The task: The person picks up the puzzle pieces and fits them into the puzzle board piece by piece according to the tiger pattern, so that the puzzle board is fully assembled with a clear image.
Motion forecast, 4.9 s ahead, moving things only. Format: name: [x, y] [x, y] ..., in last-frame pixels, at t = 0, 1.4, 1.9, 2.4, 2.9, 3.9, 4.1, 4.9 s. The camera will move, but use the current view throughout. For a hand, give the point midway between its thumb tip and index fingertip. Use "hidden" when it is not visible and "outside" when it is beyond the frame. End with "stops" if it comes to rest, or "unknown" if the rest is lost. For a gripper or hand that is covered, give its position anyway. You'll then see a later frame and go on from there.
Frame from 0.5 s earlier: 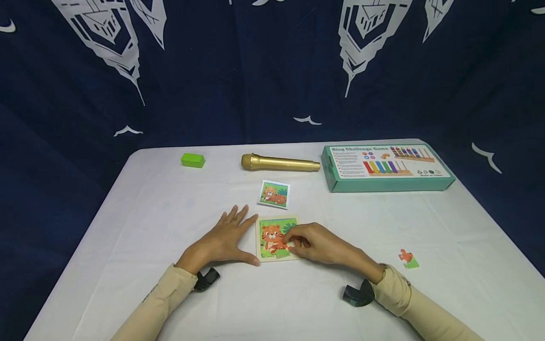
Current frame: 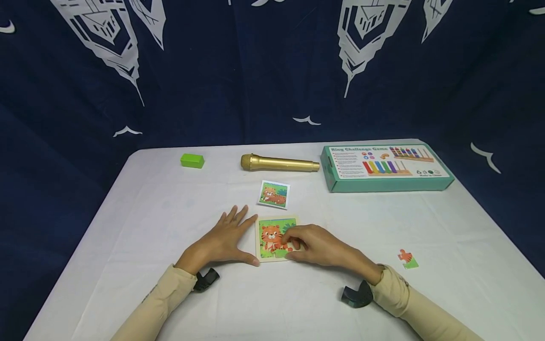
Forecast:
orange and green corner puzzle piece: [408, 259] [408, 259] [408, 259] [408, 259] [408, 258] [408, 257] [408, 256] [405, 238]
right hand: [290, 252] [289, 250] [290, 250] [320, 244] [377, 240] [408, 258] [409, 258] [407, 236]

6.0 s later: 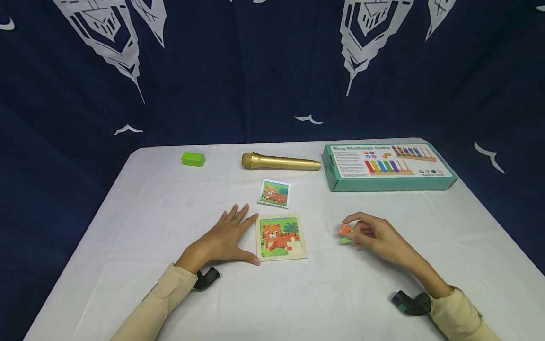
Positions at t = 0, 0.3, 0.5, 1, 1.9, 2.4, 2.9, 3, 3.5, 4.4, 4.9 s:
orange and green corner puzzle piece: [347, 233] [334, 231] [327, 232] [308, 238] [296, 246] stops
right hand: [352, 229] [343, 228] [338, 231] [319, 238] [303, 245] stops

